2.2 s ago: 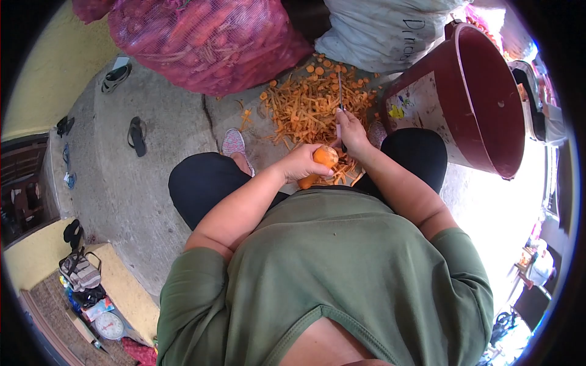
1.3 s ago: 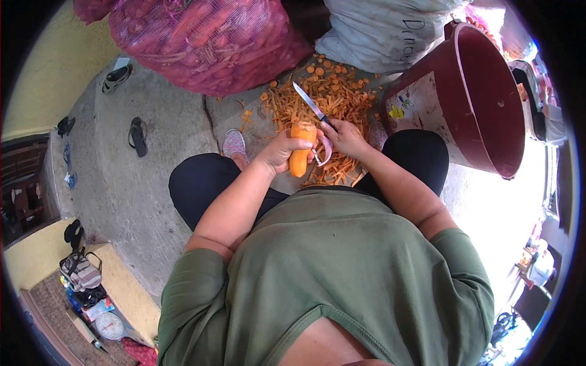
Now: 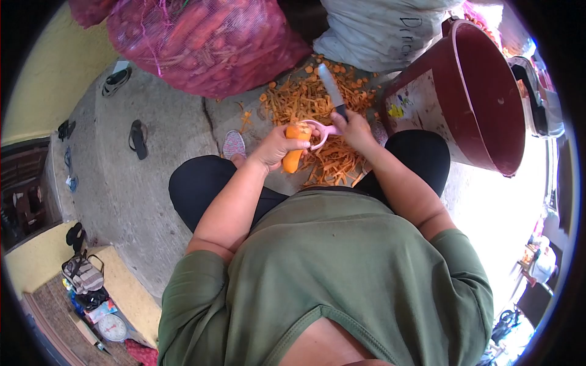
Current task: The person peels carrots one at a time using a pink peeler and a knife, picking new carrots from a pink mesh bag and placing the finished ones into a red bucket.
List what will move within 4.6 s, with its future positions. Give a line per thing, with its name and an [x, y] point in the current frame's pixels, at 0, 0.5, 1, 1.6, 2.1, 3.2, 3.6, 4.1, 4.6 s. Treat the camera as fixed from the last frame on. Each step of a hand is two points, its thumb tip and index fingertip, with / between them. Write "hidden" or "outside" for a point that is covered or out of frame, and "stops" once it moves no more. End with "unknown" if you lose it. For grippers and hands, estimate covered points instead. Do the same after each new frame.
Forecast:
orange carrot: [296, 146] [293, 142] [296, 141] [294, 147] [303, 149] [314, 147] [322, 153] [322, 161] [298, 146]
black-handled knife: [335, 95] [331, 108] [319, 116] [332, 105] [317, 136] [358, 98] [331, 101] [336, 94] [310, 124]
pink peeler: [320, 132] [320, 131] [315, 135] [328, 124] [338, 128] [310, 113] [329, 115] [325, 126] [323, 145]
left hand: [308, 144]/[314, 131] [305, 146]/[309, 132] [310, 153]/[309, 135] [303, 141]/[311, 129] [313, 140]/[317, 131] [325, 157]/[327, 123] [336, 160]/[334, 131] [333, 171]/[335, 142] [305, 134]/[312, 122]
right hand: [333, 114]/[340, 119] [338, 111]/[335, 121] [336, 132]/[331, 127] [339, 109]/[343, 130] [337, 108]/[321, 140] [354, 102]/[343, 107] [336, 110]/[324, 110] [340, 105]/[332, 111] [323, 138]/[315, 143]

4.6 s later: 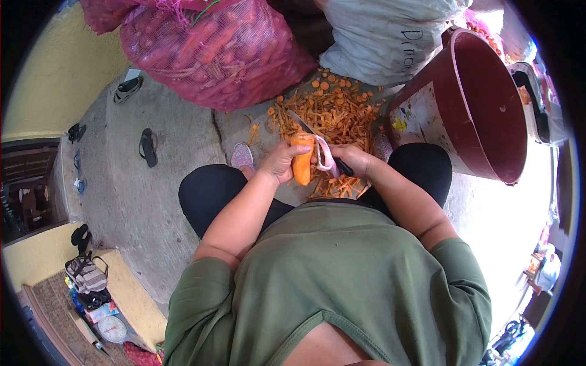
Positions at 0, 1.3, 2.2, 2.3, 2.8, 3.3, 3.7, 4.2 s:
orange carrot: [301, 158] [307, 165] [298, 147] [299, 147] [296, 143] [301, 144] [298, 144] [302, 150]
black-handled knife: [314, 137] [332, 115] [312, 147] [312, 147] [313, 143] [323, 144] [304, 142] [313, 147]
pink peeler: [326, 157] [330, 152] [337, 183] [337, 181] [342, 182] [342, 178] [330, 185] [338, 184]
left hand: [308, 147]/[315, 136] [317, 156]/[324, 145] [306, 157]/[300, 150] [305, 159]/[299, 151] [307, 155]/[302, 139] [306, 156]/[302, 138] [304, 156]/[297, 140] [305, 160]/[298, 143]
right hand: [326, 151]/[319, 156] [335, 127]/[341, 141] [319, 153]/[337, 171] [320, 153]/[338, 170] [322, 152]/[338, 168] [330, 151]/[347, 162] [311, 154]/[331, 170] [321, 158]/[339, 171]

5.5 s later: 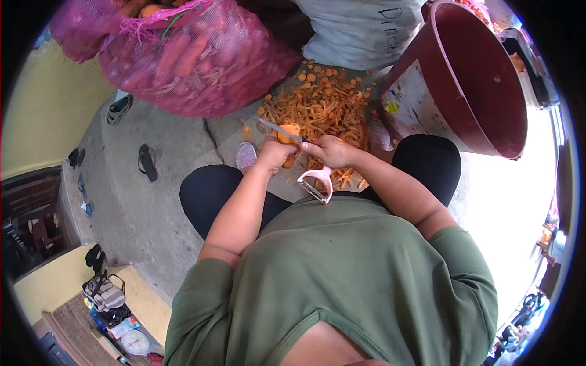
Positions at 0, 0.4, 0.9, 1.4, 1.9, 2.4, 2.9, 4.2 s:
orange carrot: [288, 142] [290, 147] [282, 146] [289, 139] [285, 141] [284, 143] [347, 80] hidden
black-handled knife: [288, 134] [299, 136] [332, 121] [292, 134] [295, 133] [294, 132] [331, 120] [331, 94]
pink peeler: [320, 178] [327, 175] [343, 156] [326, 177] [327, 175] [332, 177] [331, 148] [328, 124]
left hand: [299, 148]/[298, 137] [298, 151]/[299, 143] [295, 152]/[296, 141] [298, 151]/[296, 135] [297, 153]/[295, 137] [295, 156]/[296, 138] [350, 60]/[358, 59] outside
right hand: [301, 145]/[323, 160] [310, 147]/[331, 155] [337, 132]/[347, 141] [304, 146]/[328, 159] [310, 143]/[323, 151] [309, 142]/[327, 156] [331, 123]/[343, 140] [329, 113]/[331, 126]

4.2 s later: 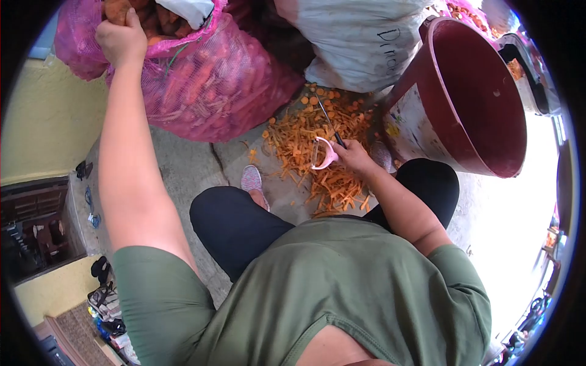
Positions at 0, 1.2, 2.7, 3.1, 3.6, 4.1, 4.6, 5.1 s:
orange carrot: [117, 12] [294, 189] [298, 195] [294, 200] [294, 195] [292, 191] [294, 194] [295, 196]
black-handled knife: [331, 124] [302, 143] [299, 145] [284, 163] [307, 137] [330, 114] [317, 123] [312, 133]
pink peeler: [328, 154] [314, 179] [315, 181] [301, 198] [319, 175] [332, 150] [325, 159] [325, 169]
left hand: [134, 11]/[113, 23] [292, 167]/[301, 168] [295, 176]/[307, 180] [290, 176]/[302, 178] [289, 177]/[303, 183] [285, 175]/[299, 179] [290, 178]/[303, 186] [291, 178]/[304, 184]
right hand: [329, 143]/[331, 155] [320, 162]/[328, 158] [318, 164]/[326, 160] [305, 180]/[312, 172] [322, 160]/[328, 158] [336, 145]/[344, 145] [331, 150]/[336, 144] [328, 154]/[335, 152]

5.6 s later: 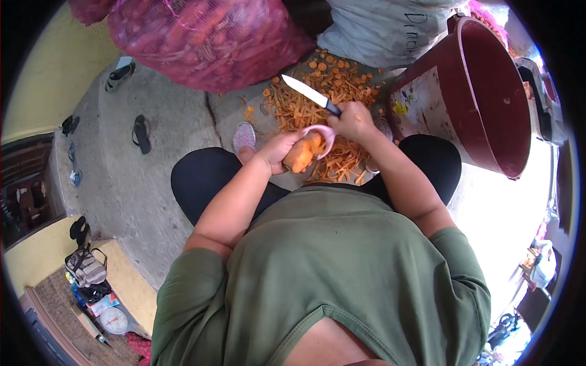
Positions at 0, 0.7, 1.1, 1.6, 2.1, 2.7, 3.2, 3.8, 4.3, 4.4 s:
black-handled knife: [314, 95] [307, 105] [325, 87] [299, 105] [300, 110] [326, 86] [330, 80] [334, 77] [345, 70] [311, 84]
pink peeler: [324, 137] [319, 144] [333, 129] [314, 145] [316, 148] [334, 122] [336, 116] [341, 112] [345, 107] [321, 127]
left hand: [305, 129]/[316, 141] [301, 130]/[314, 141] [300, 133]/[310, 144] [305, 133]/[318, 143] [300, 130]/[312, 141] [300, 137]/[312, 148] [298, 137]/[309, 147] [295, 136]/[307, 145] stops
right hand: [330, 118]/[337, 117] [329, 120]/[334, 117] [337, 113]/[346, 113] [317, 127]/[325, 121] [320, 128]/[325, 122] [341, 111]/[348, 107] [341, 109]/[350, 104] [346, 105]/[356, 98] [351, 99]/[360, 98] [326, 114]/[333, 109]

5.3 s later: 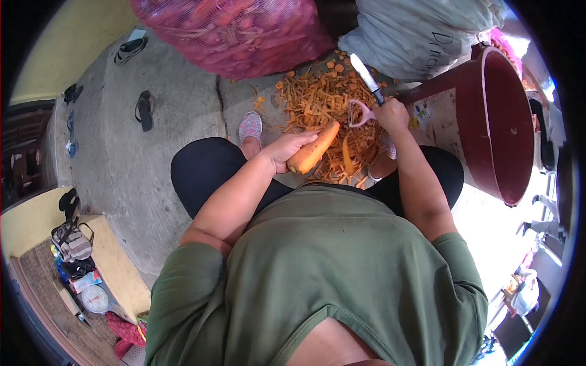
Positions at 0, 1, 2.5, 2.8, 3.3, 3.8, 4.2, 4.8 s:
orange carrot: [314, 148] [307, 145] [280, 141] [277, 142] [279, 142] [285, 146] [287, 141] [323, 133]
black-handled knife: [368, 80] [350, 76] [304, 79] [272, 102] [270, 111] [298, 75] [301, 82] [361, 94]
pink peeler: [363, 113] [352, 111] [313, 113] [288, 137] [285, 142] [309, 106] [314, 118] [353, 125]
left hand: [314, 134]/[323, 140] [307, 128]/[316, 139] [276, 128]/[286, 136] [274, 124]/[285, 133] [274, 123]/[286, 131] [282, 130]/[290, 141] [283, 126]/[293, 136] [328, 121]/[327, 131]
right hand: [370, 106]/[379, 105] [360, 102]/[367, 102] [315, 102]/[323, 99] [288, 118]/[293, 113] [287, 121]/[290, 116] [316, 90]/[325, 88] [313, 104]/[323, 102] [366, 118]/[372, 121]

